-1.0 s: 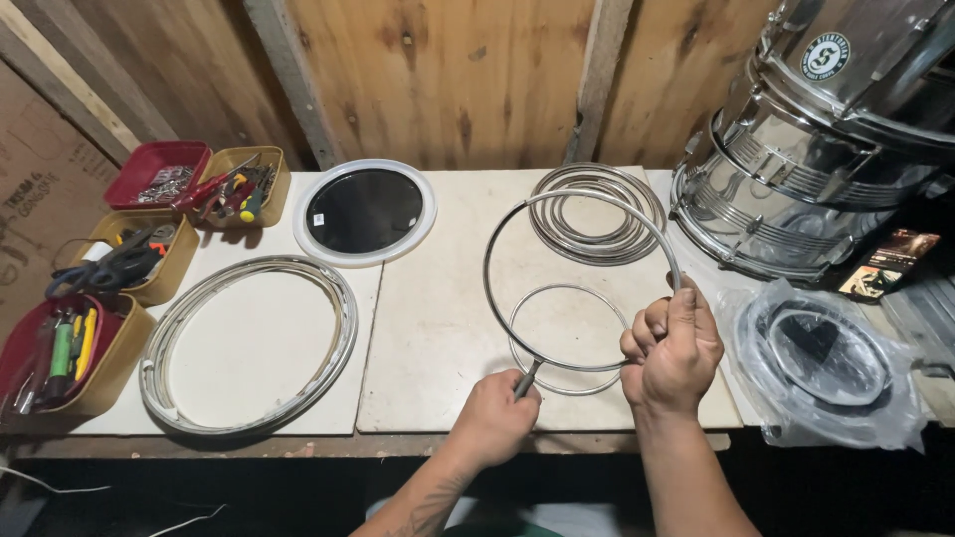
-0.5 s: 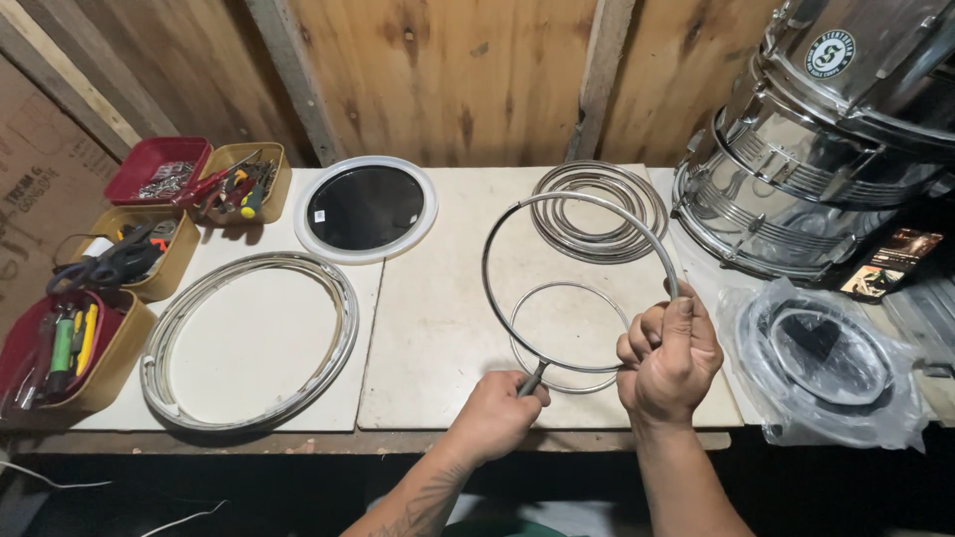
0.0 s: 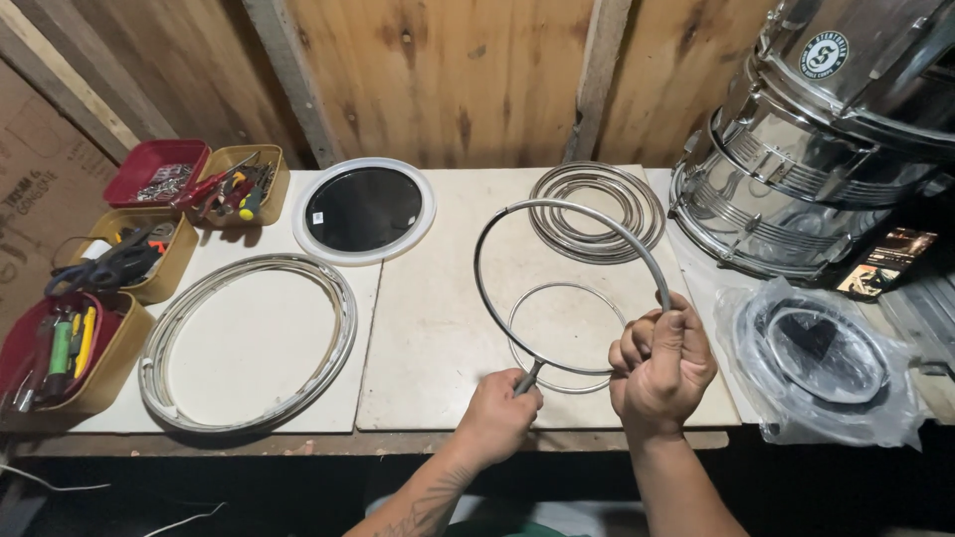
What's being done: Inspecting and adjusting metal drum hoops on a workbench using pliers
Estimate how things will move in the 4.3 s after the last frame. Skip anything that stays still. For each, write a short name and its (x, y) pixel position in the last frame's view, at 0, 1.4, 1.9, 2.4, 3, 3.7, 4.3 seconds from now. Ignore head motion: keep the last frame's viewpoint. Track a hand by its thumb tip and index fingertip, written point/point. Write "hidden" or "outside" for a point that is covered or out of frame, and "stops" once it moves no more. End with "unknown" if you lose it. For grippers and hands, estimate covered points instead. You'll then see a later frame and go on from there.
left hand: (532, 397)/(520, 407) (511, 399)/(528, 400) stops
right hand: (673, 312)/(664, 297) (684, 294)/(673, 281) (687, 278)/(677, 265) (685, 289)/(672, 274) (677, 295)/(665, 279) (676, 286)/(665, 273) (667, 302)/(662, 286)

